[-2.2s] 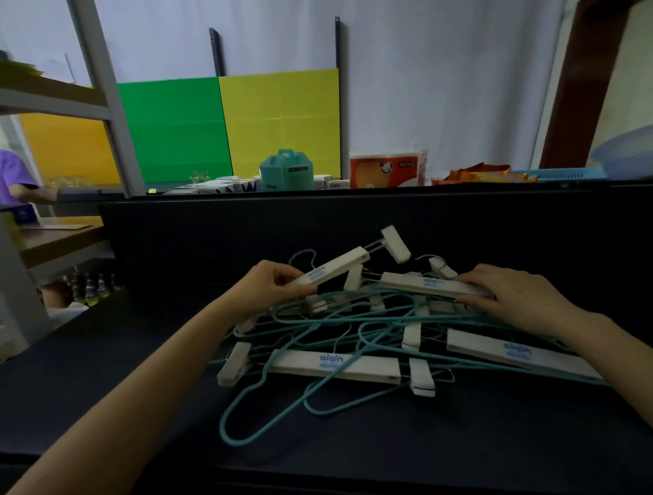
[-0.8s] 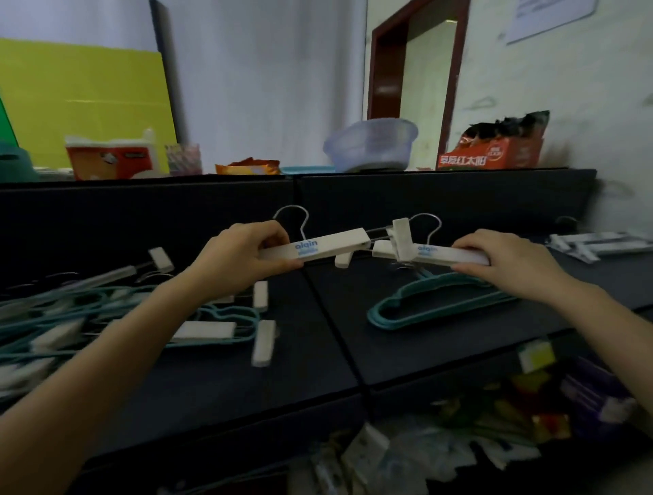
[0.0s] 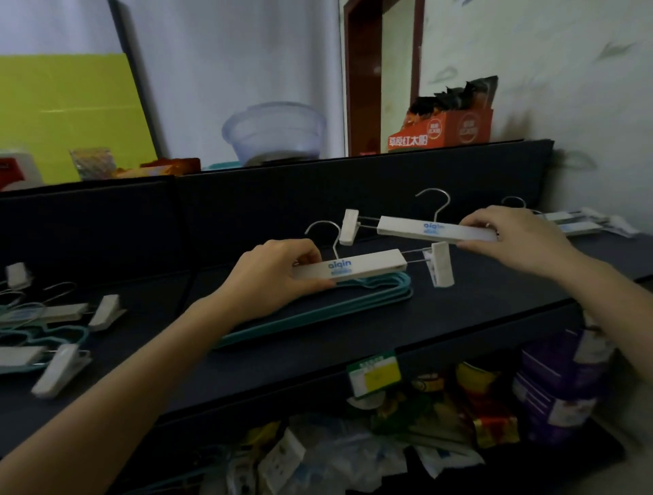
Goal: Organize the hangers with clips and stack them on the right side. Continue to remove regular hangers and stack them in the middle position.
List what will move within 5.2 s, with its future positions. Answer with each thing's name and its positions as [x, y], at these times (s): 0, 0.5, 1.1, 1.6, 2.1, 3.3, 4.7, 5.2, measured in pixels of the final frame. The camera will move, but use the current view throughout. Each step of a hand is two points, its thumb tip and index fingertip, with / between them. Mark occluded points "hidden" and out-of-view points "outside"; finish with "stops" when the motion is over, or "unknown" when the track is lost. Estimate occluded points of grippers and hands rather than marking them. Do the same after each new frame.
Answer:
white clip hanger: [340, 267] [532, 248] [570, 241] [563, 240] stops
white clip hanger: [434, 230] [587, 196] [591, 200] [531, 223] [536, 221] stops
left hand: [335, 280]/[325, 261] [550, 256]/[523, 244] [586, 243]/[559, 237] [511, 235]/[494, 233] [360, 275]/[345, 279] outside outside outside
right hand: [455, 240]/[456, 224] [626, 205]/[619, 192] [632, 204]/[622, 193] [559, 219]/[545, 208] [453, 232]/[439, 225] outside outside/[19, 225] outside/[49, 237]

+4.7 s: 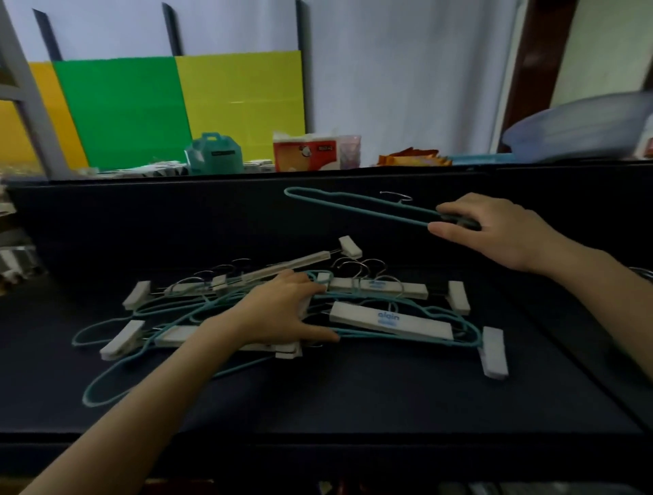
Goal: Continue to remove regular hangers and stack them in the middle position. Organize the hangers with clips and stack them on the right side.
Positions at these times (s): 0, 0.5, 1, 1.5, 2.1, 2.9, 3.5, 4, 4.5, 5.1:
teal regular hanger: [383, 208] [428, 216] [523, 222] outside outside outside [651, 308] stops
teal regular hanger: [383, 318] [370, 293] [451, 293] outside outside outside outside hidden hidden hidden
white clip hanger: [389, 320] [389, 320] [389, 320] [389, 320] [389, 320] [389, 320] [389, 320] [389, 320] [388, 319] [416, 276]
teal regular hanger: [163, 352] [163, 352] [163, 352] [163, 352] [163, 352] [163, 352] [163, 352] [163, 352] [163, 352] [210, 330]
left hand: [337, 335]/[330, 283] [333, 312]/[326, 270] [425, 323]/[401, 251] outside/[625, 267] outside outside [558, 337]/[544, 327] [349, 331]/[349, 326] [277, 329]/[273, 321] [227, 346]/[226, 315]
right hand: [433, 223]/[432, 205] [482, 240]/[480, 220] [636, 263]/[607, 226] outside outside outside outside [552, 300]/[530, 289] [405, 338]/[405, 319] [437, 299]/[427, 283]

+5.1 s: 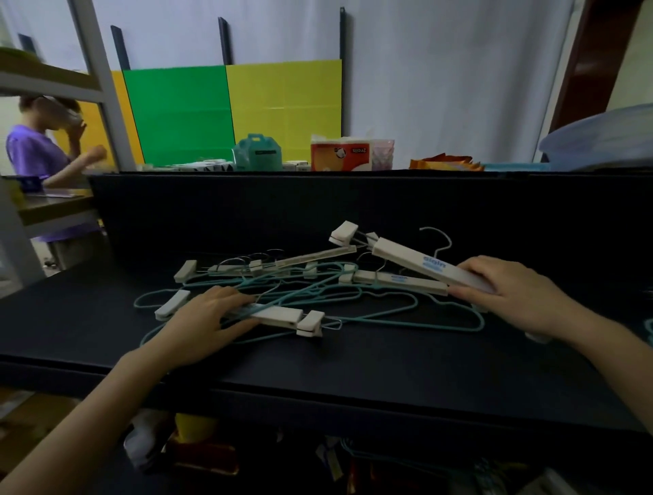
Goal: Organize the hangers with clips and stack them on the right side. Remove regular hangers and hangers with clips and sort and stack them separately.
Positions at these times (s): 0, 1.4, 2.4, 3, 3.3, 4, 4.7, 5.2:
white clip hanger: [434, 266] outside outside outside outside outside hidden hidden
teal regular hanger: [245, 306] [508, 292] outside outside stops
left hand: [260, 317]/[260, 292] [529, 318]/[469, 266] outside outside outside outside outside [549, 493]/[495, 471]
right hand: [452, 288]/[445, 276] outside outside outside outside outside outside [597, 390]/[556, 364]

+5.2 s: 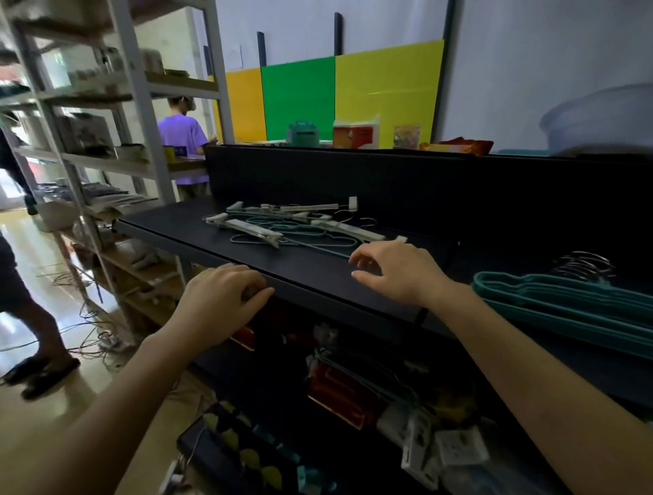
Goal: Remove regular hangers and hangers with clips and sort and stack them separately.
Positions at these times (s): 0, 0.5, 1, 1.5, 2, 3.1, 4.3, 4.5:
white clip hanger: [311, 208] [311, 208] [311, 208] [317, 212] [316, 193] [431, 217] [609, 229] outside
teal regular hanger: [326, 245] [326, 245] [326, 245] [329, 242] [315, 231] [479, 280] [593, 303] [608, 310]
left hand: [275, 284]/[270, 281] [258, 227]/[258, 227] [280, 200]/[283, 195] [300, 207]/[296, 209] [296, 193]/[293, 188] [395, 215]/[404, 202] [601, 227]/[595, 211] outside
right hand: [349, 269]/[346, 258] [319, 225]/[323, 219] [331, 224]/[335, 219] [322, 232]/[346, 226] [312, 235]/[344, 217] [485, 306]/[539, 264] outside outside

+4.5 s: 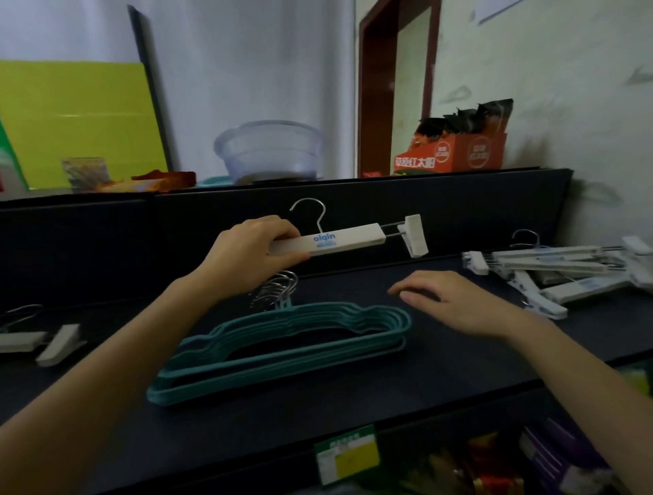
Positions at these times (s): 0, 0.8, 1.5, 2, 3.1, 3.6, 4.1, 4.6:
white clip hanger: [325, 242] [522, 238] [507, 251] stops
left hand: [307, 250]/[302, 234] [541, 237]/[520, 232] [500, 234]/[479, 229] [306, 318]/[285, 323] outside outside outside outside
right hand: [398, 293]/[383, 289] outside [569, 236]/[554, 236] [406, 291]/[385, 280] outside outside outside outside

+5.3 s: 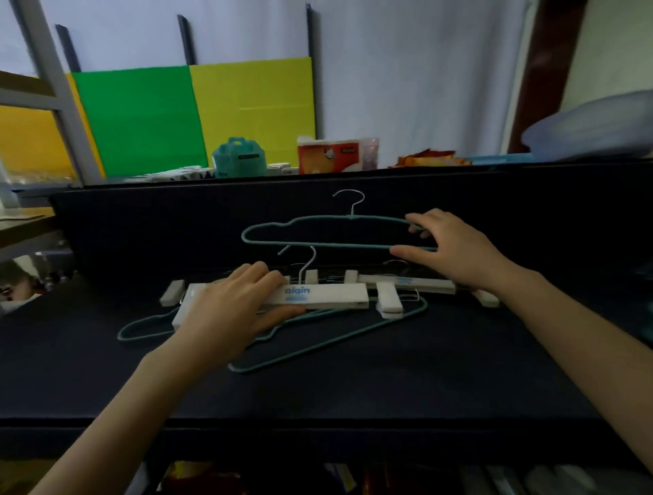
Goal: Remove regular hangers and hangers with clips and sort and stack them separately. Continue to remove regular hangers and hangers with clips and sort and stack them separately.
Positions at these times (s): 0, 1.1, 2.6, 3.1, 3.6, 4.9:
white clip hanger: [296, 295] outside outside outside outside hidden
teal regular hanger: [345, 233] outside outside stops
left hand: [303, 308]/[288, 283] outside outside outside outside [566, 447]/[520, 437]
right hand: [392, 246]/[401, 208] outside outside outside outside [576, 357]/[547, 345]

